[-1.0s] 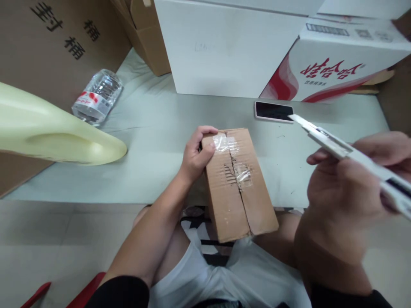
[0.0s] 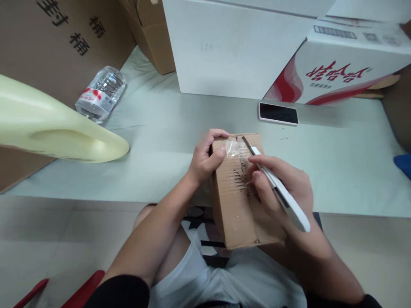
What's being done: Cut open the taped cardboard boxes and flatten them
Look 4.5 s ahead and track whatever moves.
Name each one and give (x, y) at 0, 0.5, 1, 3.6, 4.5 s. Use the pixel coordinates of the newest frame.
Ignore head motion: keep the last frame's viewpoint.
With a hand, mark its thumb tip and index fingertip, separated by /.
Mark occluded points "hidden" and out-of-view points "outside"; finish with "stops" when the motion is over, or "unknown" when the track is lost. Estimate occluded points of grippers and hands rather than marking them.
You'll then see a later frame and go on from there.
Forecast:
small taped brown cardboard box: (244, 192) (245, 192) (244, 192) (239, 131) (239, 123)
white utility knife: (277, 187) (277, 187) (280, 188) hidden (254, 158)
right hand: (254, 171)/(245, 167) (253, 171)/(243, 165) (255, 171)/(244, 168) (275, 165)/(259, 139) (258, 155)/(274, 141)

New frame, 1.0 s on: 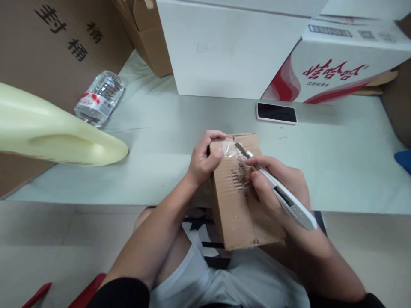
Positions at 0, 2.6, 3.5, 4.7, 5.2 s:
small taped brown cardboard box: (243, 192) (236, 131) (236, 123) (224, 149) (212, 135)
white utility knife: (277, 187) hidden (253, 158) stops
right hand: (252, 171)/(242, 168) (272, 164)/(257, 139) (256, 155)/(272, 140) (290, 147)/(280, 147) (284, 143)/(276, 144)

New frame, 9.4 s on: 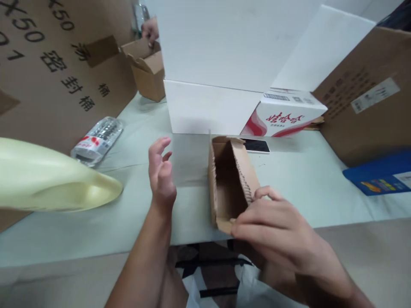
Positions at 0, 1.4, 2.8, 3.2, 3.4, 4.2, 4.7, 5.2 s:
white utility knife: (246, 181) (246, 181) (246, 181) (246, 181) (246, 181) (265, 171) (305, 203) (294, 207)
small taped brown cardboard box: (232, 184) (239, 189) (236, 158) (234, 172) (234, 172) (234, 171) (232, 172) (229, 172)
left hand: (169, 160)/(169, 143) (207, 160)/(206, 154) (208, 165)/(210, 186) (203, 162)/(199, 157) (223, 178)/(224, 168) stops
right hand: (247, 233)/(233, 238) (267, 217)/(248, 205) (249, 198)/(250, 175) (247, 196)/(237, 187) (248, 197)/(238, 188) (266, 172)/(258, 168) (282, 195)/(270, 182) (258, 191)/(247, 194)

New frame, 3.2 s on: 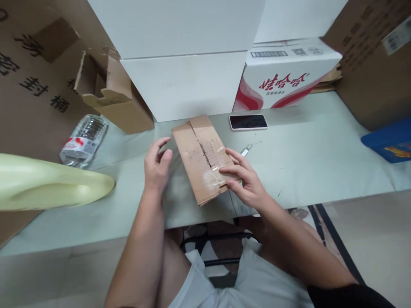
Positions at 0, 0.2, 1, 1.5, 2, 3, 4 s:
white utility knife: (245, 152) (245, 152) (253, 150) (279, 188) (271, 191) (268, 196) (270, 192)
left hand: (176, 151)/(177, 146) (197, 166)/(202, 154) stops
right hand: (225, 181)/(217, 172) (225, 182)/(217, 173) (254, 152)/(246, 148) (246, 181)/(241, 166) (227, 177)/(220, 181) (227, 179)/(222, 179) (228, 180)/(223, 179)

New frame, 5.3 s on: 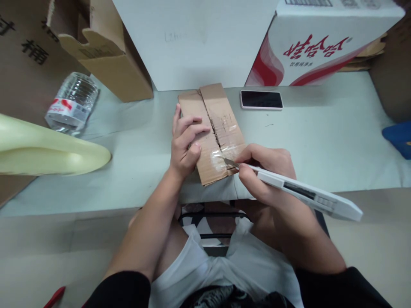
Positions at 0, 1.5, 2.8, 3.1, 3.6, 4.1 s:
white utility knife: (294, 188) (265, 168) (262, 159) (260, 161) (260, 162) (257, 168)
small taped brown cardboard box: (211, 133) (211, 132) (213, 120) (213, 120) (206, 127) (201, 130)
left hand: (200, 145)/(209, 131) (195, 144)/(207, 125) (218, 161)/(225, 152) (217, 163)/(217, 156) (191, 157)/(193, 141) (178, 155)/(182, 148)
right hand: (242, 168)/(239, 172) (226, 171)/(242, 149) (239, 139)/(247, 135) (241, 142)/(245, 138) (242, 142)/(246, 138) (236, 150)/(238, 146)

